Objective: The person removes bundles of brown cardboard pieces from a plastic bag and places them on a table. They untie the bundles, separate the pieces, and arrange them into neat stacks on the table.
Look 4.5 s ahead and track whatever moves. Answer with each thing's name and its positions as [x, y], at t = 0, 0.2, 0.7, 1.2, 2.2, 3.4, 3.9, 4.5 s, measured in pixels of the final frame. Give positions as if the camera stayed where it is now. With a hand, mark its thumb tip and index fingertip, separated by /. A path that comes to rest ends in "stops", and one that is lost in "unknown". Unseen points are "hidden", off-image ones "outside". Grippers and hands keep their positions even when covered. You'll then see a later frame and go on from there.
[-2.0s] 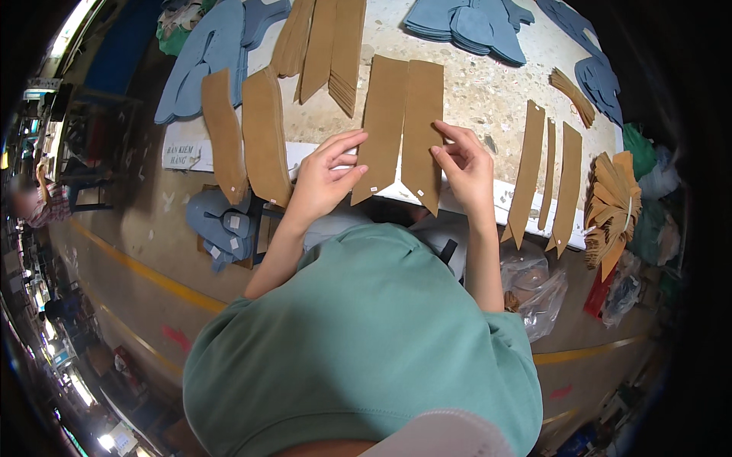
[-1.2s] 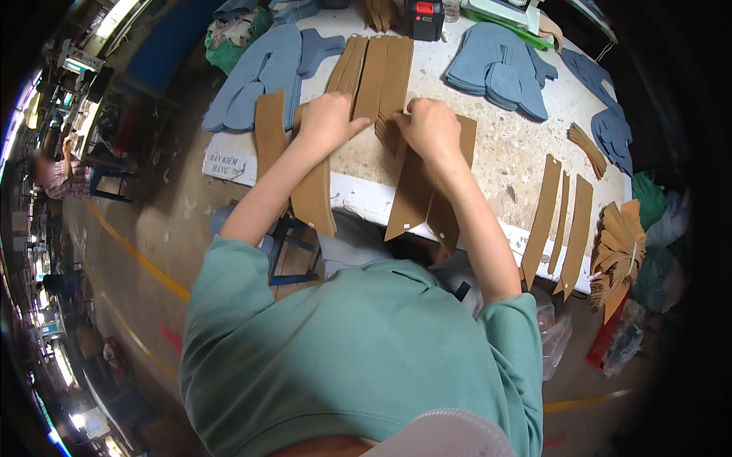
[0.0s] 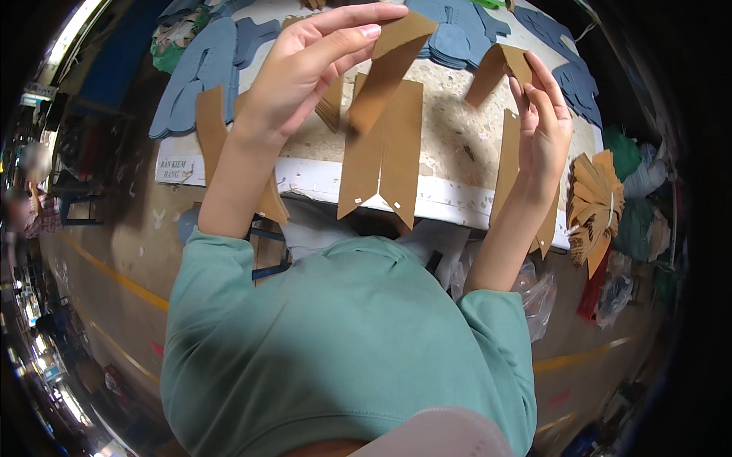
medium brown cardboard strip: [387, 69] [440, 86] [432, 144] [430, 151] stops
medium brown cardboard strip: [498, 69] [484, 93] [458, 142] [456, 151] [457, 139] stops
narrow brown cardboard strip: hidden hidden hidden hidden hidden hidden [272, 57] [384, 146]
narrow brown cardboard strip: hidden hidden hidden hidden hidden hidden [272, 54] [437, 166]
left hand: [373, 29]/[402, 11] [409, 131]/[426, 101] [419, 194]/[425, 165] [405, 192]/[415, 171] [278, 65]/[266, 64] [283, 77]/[270, 77] [273, 33]/[267, 30] [404, 221]/[402, 209]
right hand: [530, 83]/[527, 59] [504, 150]/[504, 121] [466, 183]/[469, 158] [460, 200]/[464, 172] [432, 158]/[438, 139] [451, 144]/[438, 141] [458, 153]/[445, 149] [429, 144]/[424, 130]

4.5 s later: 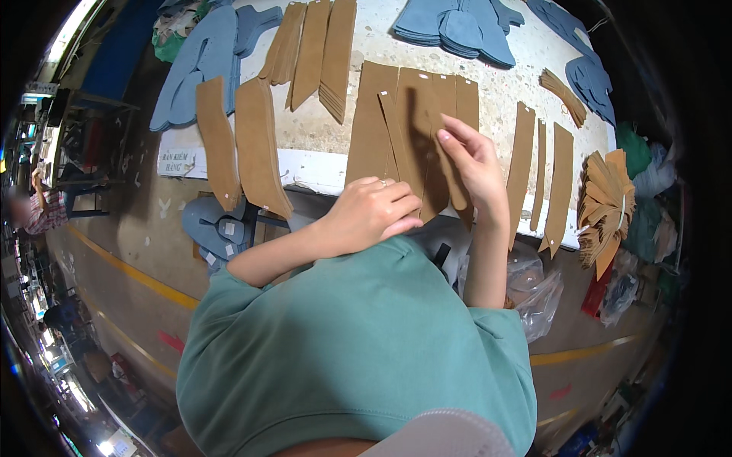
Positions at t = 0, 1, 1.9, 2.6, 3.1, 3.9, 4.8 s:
medium brown cardboard strip: [467, 120] [467, 120] [467, 120] [467, 120] [467, 120] [467, 120] [469, 143]
narrow brown cardboard strip: [392, 137] [393, 144] [394, 153] [507, 139] [541, 172] stops
narrow brown cardboard strip: [447, 160] [413, 133] [398, 152] [513, 142] [543, 172] stops
left hand: [412, 216]/[409, 204] [392, 80]/[389, 77] [378, 102]/[383, 88] [512, 93]/[510, 87] [542, 123]/[540, 116] [488, 45]/[480, 40] [455, 73]/[455, 65]
right hand: [439, 136]/[434, 121] [421, 185]/[432, 164] [414, 193]/[422, 185] [492, 154]/[491, 132] [543, 207]/[547, 200] [523, 214]/[546, 197] [467, 210]/[475, 195]

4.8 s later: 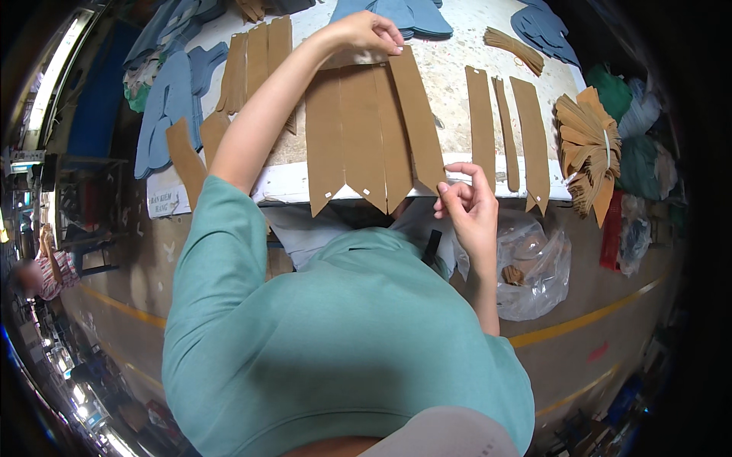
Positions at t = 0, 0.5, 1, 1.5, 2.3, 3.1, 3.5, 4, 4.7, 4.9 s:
wide brown cardboard piece: [324, 137] [324, 137] [324, 137] [324, 137] [324, 137] [322, 144] [409, 114] [535, 141] hidden hidden
wide brown cardboard piece: [361, 135] [361, 135] [361, 135] [361, 135] [360, 118] [325, 138] [413, 112] [534, 141] [526, 134] [526, 134]
medium brown cardboard strip: [392, 137] [392, 137] [435, 131] [481, 140] hidden hidden hidden hidden hidden hidden
medium brown cardboard strip: [419, 120] [396, 132] [436, 129] [480, 138] stops
left hand: [397, 59]/[397, 50] [382, 70]/[381, 59] [418, 65]/[414, 57] [472, 73]/[468, 63] [349, 70]/[345, 56] [320, 83]/[318, 68] [381, 46]/[387, 31] [520, 81]/[528, 82] [397, 15]/[397, 6] [244, 63]/[245, 53]
right hand: [438, 187]/[443, 170] [408, 200]/[410, 185] [437, 208]/[432, 193] [481, 203]/[474, 193] [379, 202]/[368, 192] [336, 220]/[325, 201] [437, 188]/[424, 182] [548, 199]/[534, 195] [541, 157]/[569, 143] [529, 152]/[554, 137]

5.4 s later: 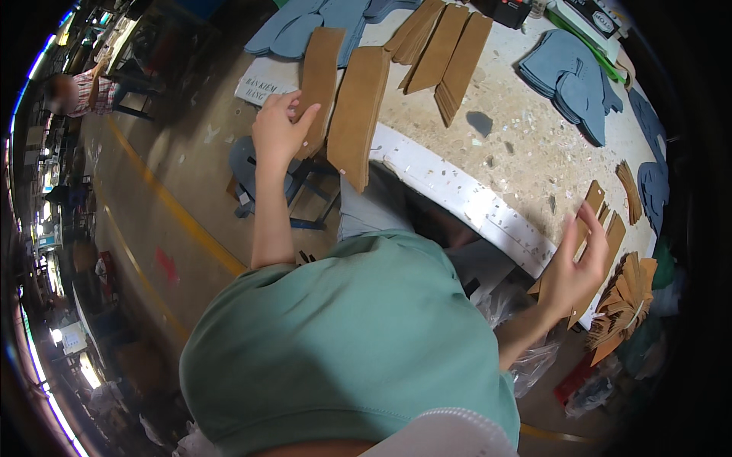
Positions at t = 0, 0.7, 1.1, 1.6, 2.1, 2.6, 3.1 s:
right hand: [567, 223]/[581, 212] [350, 176]/[342, 156] [350, 169]/[346, 153] [353, 163]/[358, 136] [365, 147]/[374, 121] [367, 147]/[371, 128] [363, 140]/[374, 137]

